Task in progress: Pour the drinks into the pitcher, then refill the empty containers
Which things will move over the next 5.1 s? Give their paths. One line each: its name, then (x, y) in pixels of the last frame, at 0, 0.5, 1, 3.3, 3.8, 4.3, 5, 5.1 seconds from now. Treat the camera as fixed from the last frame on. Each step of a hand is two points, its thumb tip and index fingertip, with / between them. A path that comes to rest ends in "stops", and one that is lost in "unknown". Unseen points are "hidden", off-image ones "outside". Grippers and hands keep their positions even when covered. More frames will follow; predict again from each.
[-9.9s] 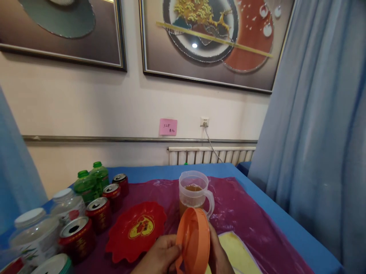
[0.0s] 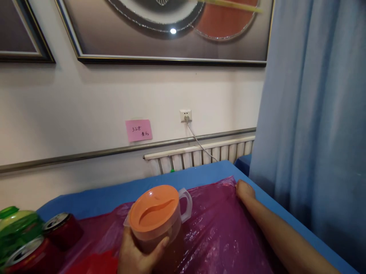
orange pitcher lid: (154, 209) (161, 201) (161, 197) (161, 210) stops
clear plastic pitcher: (160, 234) (165, 227) (166, 220) (164, 240) stops
purple plastic sheet: (197, 247) (194, 247) (195, 255) outside stops
left hand: (164, 233)/(140, 213) (169, 224)/(144, 203) (173, 219)/(151, 196) unknown
right hand: (234, 186)/(237, 184) (236, 186)/(239, 186) (270, 204)/(273, 206) outside outside outside outside outside

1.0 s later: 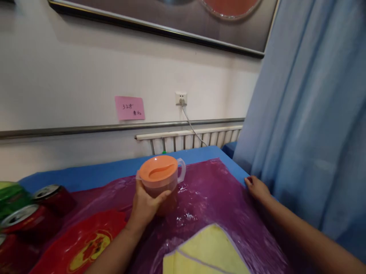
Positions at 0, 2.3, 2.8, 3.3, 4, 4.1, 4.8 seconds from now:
orange pitcher lid: (158, 169) (158, 180) stops
clear plastic pitcher: (161, 190) (160, 204) stops
green drink can: hidden outside outside outside (79, 249) (82, 246) (79, 255)
purple plastic sheet: (183, 219) outside stops
right hand: (246, 180)/(247, 181) outside outside outside outside/(79, 238) (63, 267)/(83, 231) (71, 272)/(78, 236)

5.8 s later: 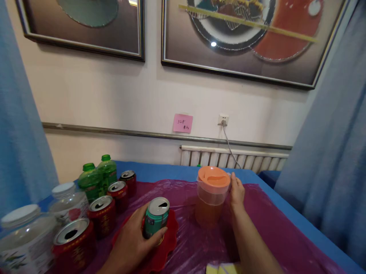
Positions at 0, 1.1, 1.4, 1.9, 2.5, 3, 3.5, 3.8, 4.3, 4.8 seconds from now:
orange pitcher lid: (214, 177) (201, 184) (198, 189) (192, 195) (190, 200) (187, 203) stops
clear plastic pitcher: (210, 200) (208, 211) (208, 218) (208, 221) (208, 225) (208, 227) stops
green drink can: (157, 217) (156, 222) (157, 224) (158, 226) (159, 228) (160, 229) (161, 230) stops
left hand: (161, 225)/(154, 202) (159, 233)/(156, 209) (159, 241)/(159, 213) (159, 245)/(161, 215) (161, 249)/(163, 219) (163, 249)/(164, 222) (165, 251)/(165, 224) stops
right hand: (234, 174)/(230, 178) (223, 174)/(229, 188) (219, 177)/(226, 190) (213, 180)/(223, 195) (210, 182)/(222, 197) (208, 185)/(219, 199) (208, 186)/(218, 200) stops

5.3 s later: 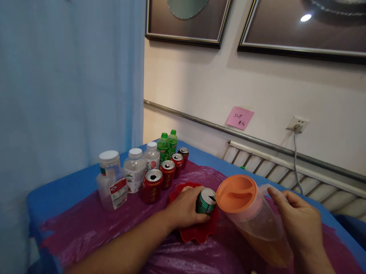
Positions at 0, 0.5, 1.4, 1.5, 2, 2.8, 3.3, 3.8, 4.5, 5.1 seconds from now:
orange pitcher lid: (236, 193) (236, 194) (237, 194) (237, 194) (237, 194) (263, 185) (279, 189) (283, 187) stops
clear plastic pitcher: (259, 227) (259, 228) (261, 229) (261, 229) (261, 229) (259, 211) (269, 211) (283, 216) stops
green drink can: (206, 202) (206, 202) (206, 202) (206, 202) (206, 203) (202, 201) (201, 197) (201, 197) (150, 208) (147, 205)
left hand: (209, 221)/(212, 200) (209, 221)/(212, 200) (209, 221)/(210, 200) (209, 221)/(211, 200) (209, 222)/(210, 200) (202, 217)/(207, 195) (203, 205)/(200, 176) (202, 204)/(202, 178) (154, 209)/(156, 188) unknown
right hand: (268, 189)/(279, 208) (269, 189)/(279, 207) (268, 189)/(277, 206) (269, 189)/(277, 206) (269, 190)/(275, 204) (296, 191)/(293, 204) (317, 204)/(302, 208) (293, 245)/(293, 239) (253, 257)/(252, 251) (254, 252)/(257, 226)

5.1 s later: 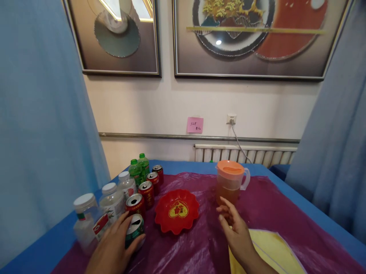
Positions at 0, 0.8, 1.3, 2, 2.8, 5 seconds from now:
green drink can: (138, 229) (133, 224) (133, 224) (133, 224) (133, 224) (148, 217)
right hand: (221, 215)/(221, 199) (221, 181)/(231, 161) (195, 191)/(195, 203) (214, 213)/(217, 226) (229, 159)/(219, 176) (249, 170)/(245, 174)

